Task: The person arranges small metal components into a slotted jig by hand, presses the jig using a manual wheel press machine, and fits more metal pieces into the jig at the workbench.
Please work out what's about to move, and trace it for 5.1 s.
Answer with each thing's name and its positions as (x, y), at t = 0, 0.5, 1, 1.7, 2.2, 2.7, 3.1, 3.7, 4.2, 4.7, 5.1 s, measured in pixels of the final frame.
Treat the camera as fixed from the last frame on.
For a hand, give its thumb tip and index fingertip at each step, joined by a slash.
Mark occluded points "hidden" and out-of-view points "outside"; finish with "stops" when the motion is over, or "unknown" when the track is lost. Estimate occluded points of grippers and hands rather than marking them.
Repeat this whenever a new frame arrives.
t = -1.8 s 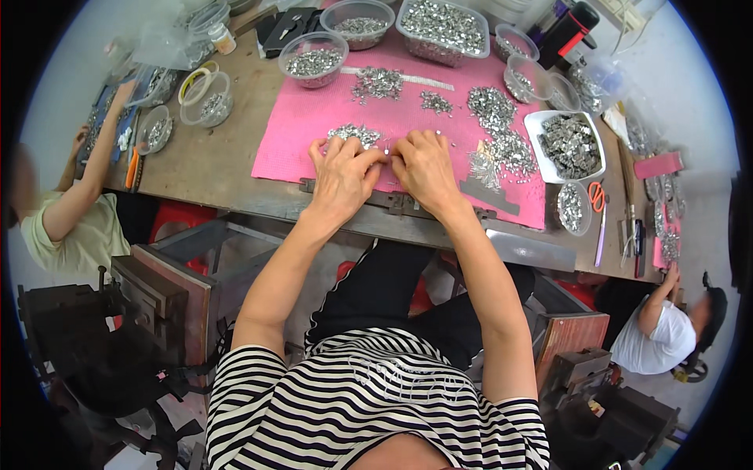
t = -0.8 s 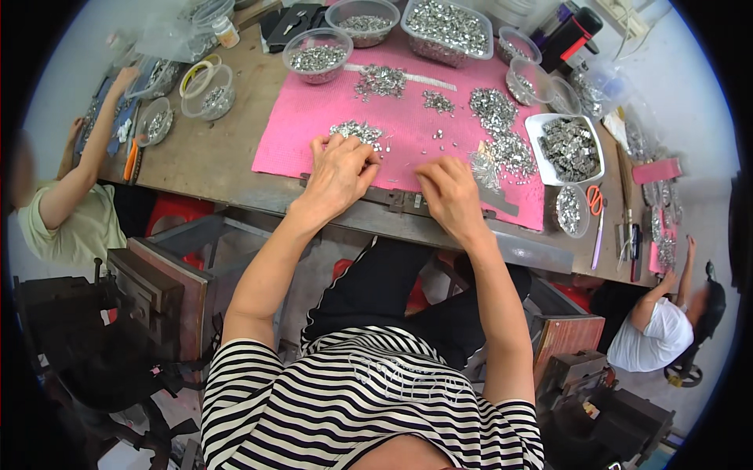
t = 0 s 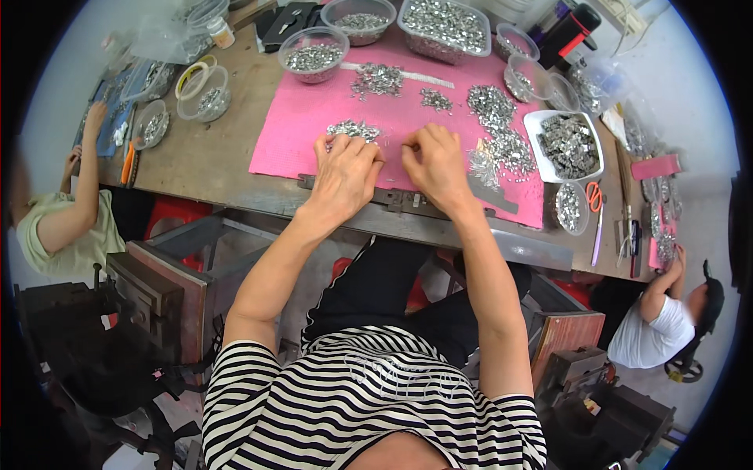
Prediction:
left hand: (379, 165)/(380, 160) (421, 204)/(422, 198) (387, 196)/(372, 155) (362, 167)/(360, 159) (375, 163)/(371, 157) (373, 162)/(374, 157) (373, 164)/(373, 160) (372, 165)/(371, 161) (373, 164)/(372, 159) (426, 203)/(427, 196) (433, 207)/(434, 200)
right hand: (408, 150)/(410, 147) (438, 209)/(440, 202) (440, 209)/(438, 200) (414, 167)/(412, 162) (395, 159)/(399, 157) (445, 204)/(447, 199) (440, 202)/(439, 198) (394, 159)/(390, 153) (388, 158)/(387, 152) (453, 184)/(455, 180) (447, 207)/(452, 201)

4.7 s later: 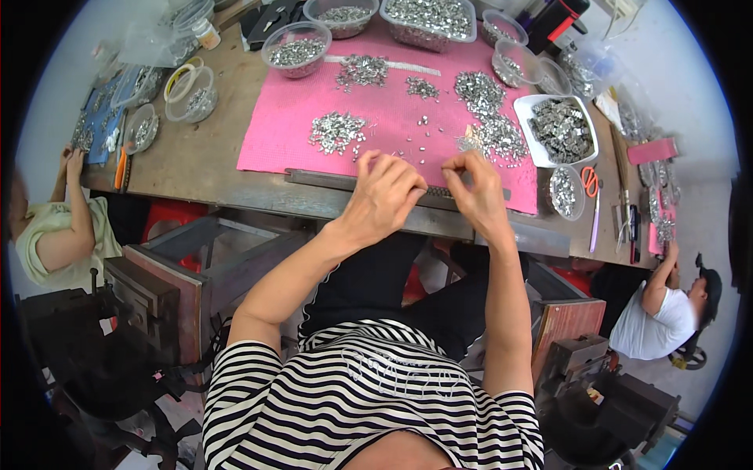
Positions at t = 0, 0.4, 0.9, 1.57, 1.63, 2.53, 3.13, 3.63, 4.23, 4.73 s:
left hand: (418, 192)/(418, 185) (425, 196)/(426, 189) (348, 158)/(350, 153) (346, 158)/(346, 154) (345, 160)/(345, 155) (433, 196)/(432, 189) (366, 192)/(370, 185) (372, 211)/(372, 206) (399, 211)/(393, 172) (403, 205)/(399, 176)
right hand: (445, 172)/(447, 168) (440, 196)/(444, 190) (446, 202)/(443, 194) (462, 198)/(461, 190) (462, 197)/(460, 189) (465, 196)/(463, 188) (463, 196)/(464, 188) (479, 193)/(480, 183) (561, 193)/(563, 192) (567, 186)/(568, 185)

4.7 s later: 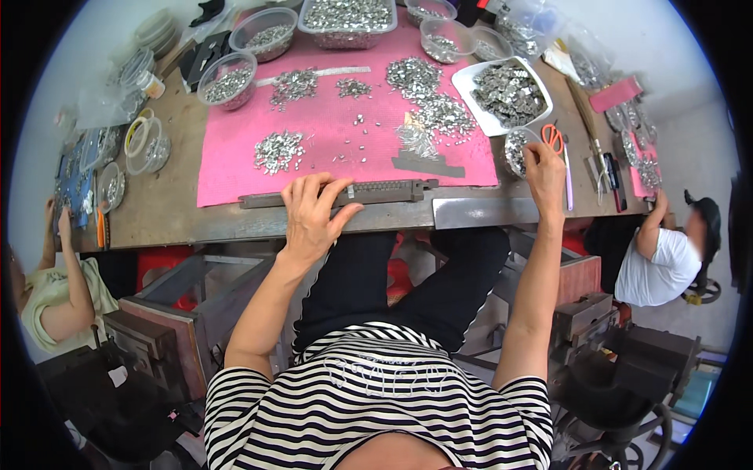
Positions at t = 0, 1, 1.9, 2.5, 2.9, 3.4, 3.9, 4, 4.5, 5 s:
right hand: (527, 149)/(528, 147) (462, 174)/(464, 171) (419, 186)/(422, 183) (417, 187)/(421, 181) (417, 188)/(421, 182) (366, 161)/(372, 154) (379, 182)/(380, 178) (378, 183)/(379, 179) (372, 132)/(371, 127) (385, 177)/(386, 173)

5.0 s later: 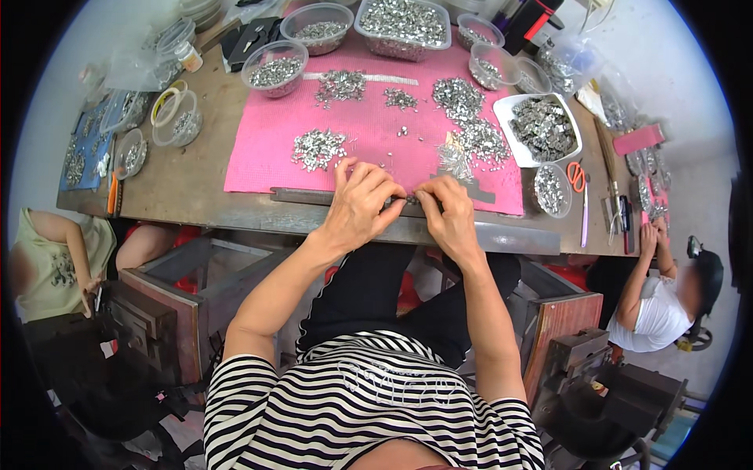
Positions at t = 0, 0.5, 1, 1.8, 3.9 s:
left hand: (398, 203)/(397, 194) (407, 203)/(404, 195) (394, 152)/(392, 125) (385, 177)/(389, 164) (398, 198)/(393, 189)
right hand: (421, 192)/(421, 188) (429, 178)/(425, 171) (414, 157)/(403, 134) (438, 160)/(434, 154) (421, 195)/(422, 191)

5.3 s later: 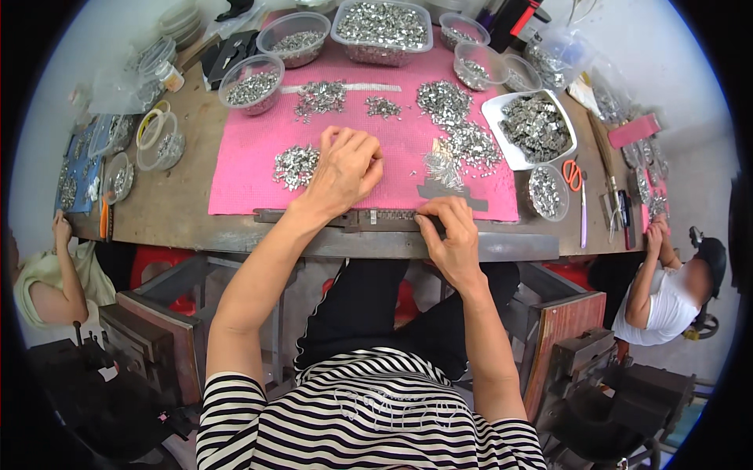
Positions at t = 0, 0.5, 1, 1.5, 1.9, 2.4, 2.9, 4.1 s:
left hand: (379, 162)/(375, 157) (404, 173)/(412, 161) (404, 139)/(409, 138) (397, 105)/(397, 99) (361, 183)/(359, 172) (412, 117)/(407, 104) (402, 53)/(396, 47) (382, 4)/(371, 14)
right hand: (421, 217)/(424, 211) (426, 213)/(428, 206) (440, 211)/(441, 205) (439, 210)/(440, 205) (439, 207)/(440, 202) (437, 209)/(439, 203) (440, 212)/(440, 207) (437, 216)/(436, 210)

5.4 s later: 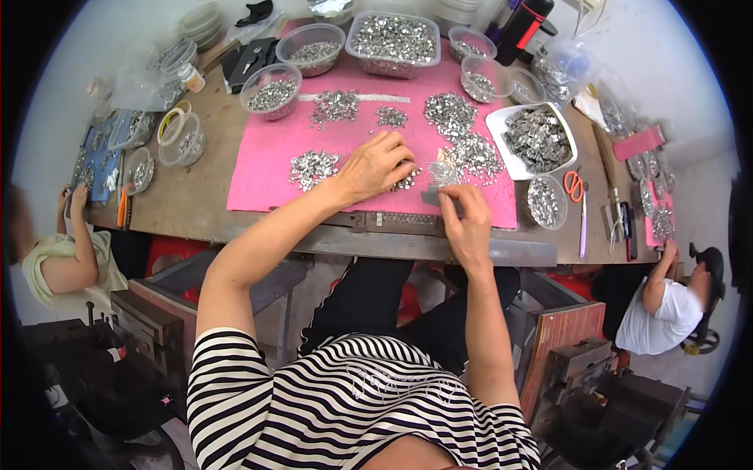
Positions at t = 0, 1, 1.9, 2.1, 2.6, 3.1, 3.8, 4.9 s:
left hand: (412, 169)/(409, 161) (370, 131)/(371, 128) (413, 213)/(414, 210) (416, 215)/(418, 210) (408, 209)/(409, 203) (418, 202)/(417, 197) (415, 225)/(416, 216) (410, 226)/(408, 220)
right hand: (443, 194)/(444, 190) (427, 167)/(429, 163) (435, 198)/(433, 193) (430, 174)/(428, 169) (425, 167)/(426, 164) (429, 216)/(432, 214) (429, 177)/(428, 173) (391, 144)/(393, 141)

